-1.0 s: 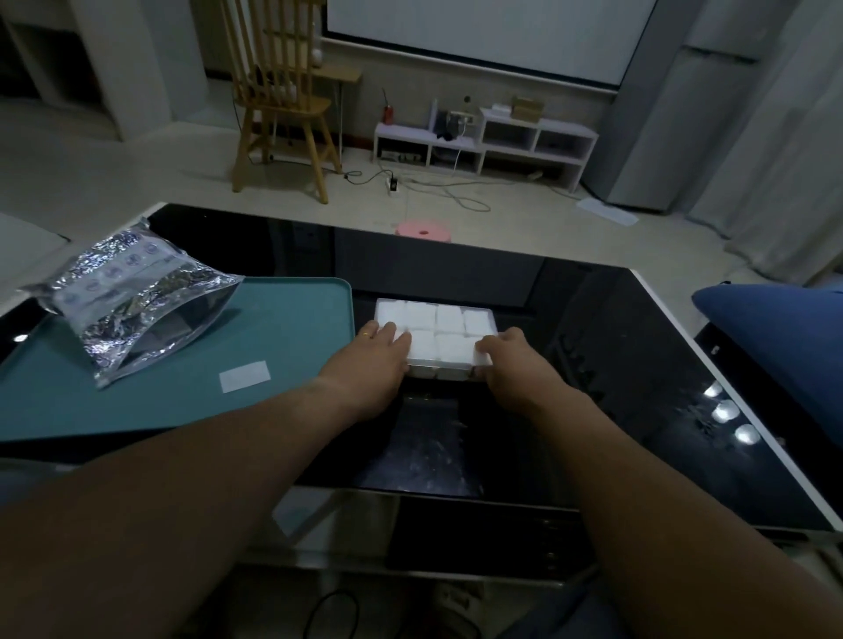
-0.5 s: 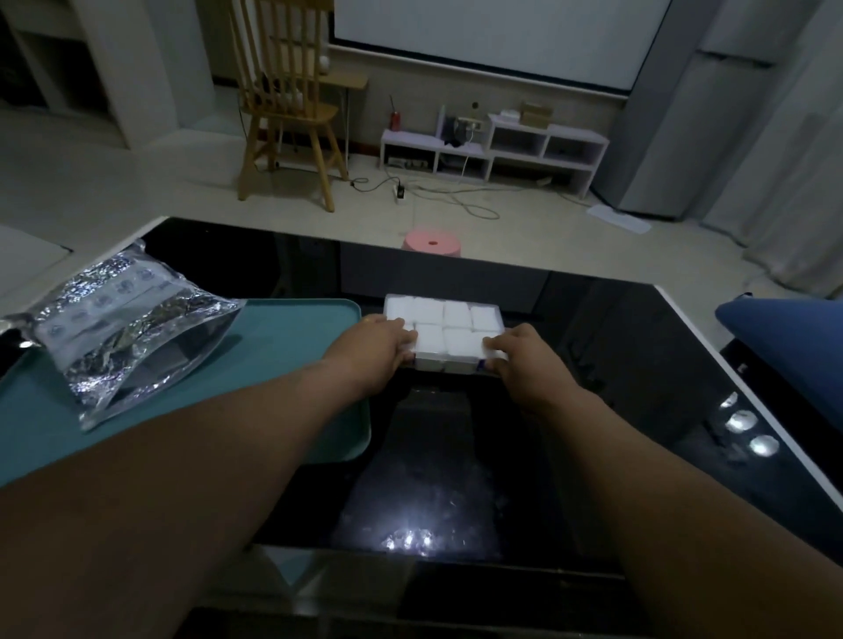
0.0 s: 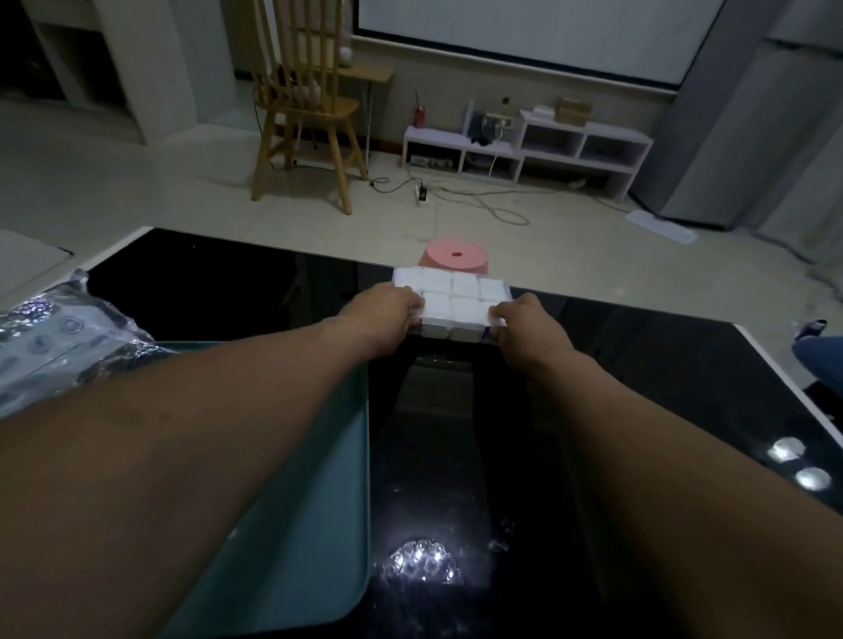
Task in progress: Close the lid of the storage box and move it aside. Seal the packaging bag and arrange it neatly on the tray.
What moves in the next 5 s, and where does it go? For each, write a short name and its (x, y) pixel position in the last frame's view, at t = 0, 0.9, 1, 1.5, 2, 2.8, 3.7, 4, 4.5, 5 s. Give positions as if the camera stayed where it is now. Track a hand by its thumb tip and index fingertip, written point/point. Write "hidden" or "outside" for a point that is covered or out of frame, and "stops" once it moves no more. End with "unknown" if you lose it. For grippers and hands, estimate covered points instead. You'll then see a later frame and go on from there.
silver foil packaging bag: (66, 345) (118, 355) (127, 355) (157, 349) (182, 346) (157, 376) (156, 407) (118, 390) (91, 373) (116, 405)
small white packet: hidden (182, 526) (170, 503) hidden hidden hidden hidden hidden hidden hidden
left hand: (414, 318)/(414, 314) (0, 508)/outside (4, 508)/outside (5, 475)/(11, 457) outside outside outside outside outside (74, 465)/(94, 389)
right hand: (498, 334)/(496, 318) (200, 523)/(216, 505) (187, 505)/(203, 502) (122, 409)/(125, 420) (33, 424)/(78, 428) (25, 358)/(46, 354) outside (38, 345)/(45, 360) (189, 356)/(184, 367) (108, 498)/(146, 479)

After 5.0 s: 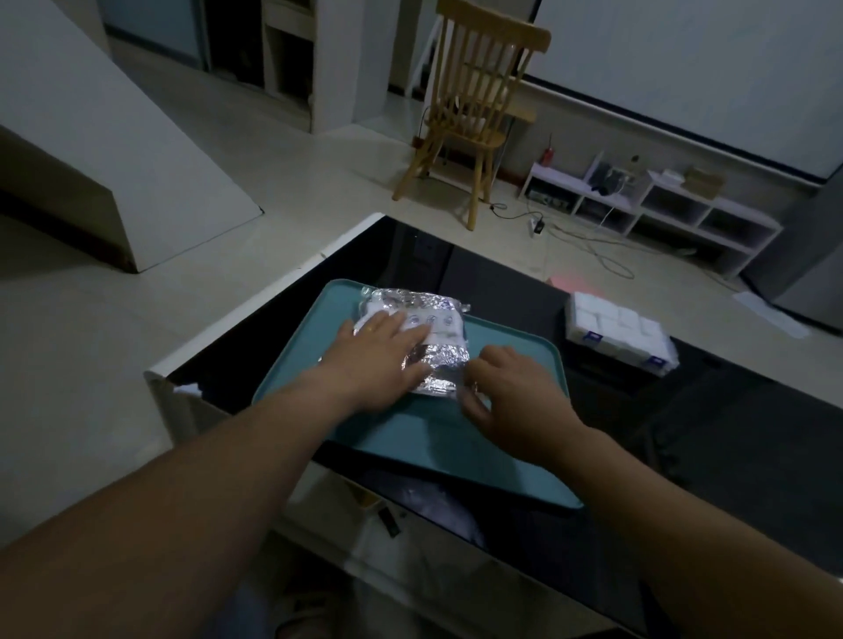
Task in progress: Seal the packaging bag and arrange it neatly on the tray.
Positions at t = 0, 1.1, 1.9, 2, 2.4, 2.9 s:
silver foil packaging bag: (415, 337) (398, 323) (430, 257) (430, 252) (432, 246) (431, 243)
teal plastic tray: (421, 389) (442, 350) (460, 281) stops
left hand: (430, 365)/(428, 323) (397, 405)/(396, 386) (436, 306)/(429, 304) (430, 304)/(419, 304) (403, 284)/(405, 278) (414, 298)/(415, 297)
right hand: (463, 388)/(471, 385) (440, 431)/(440, 392) (479, 337)/(462, 317) stops

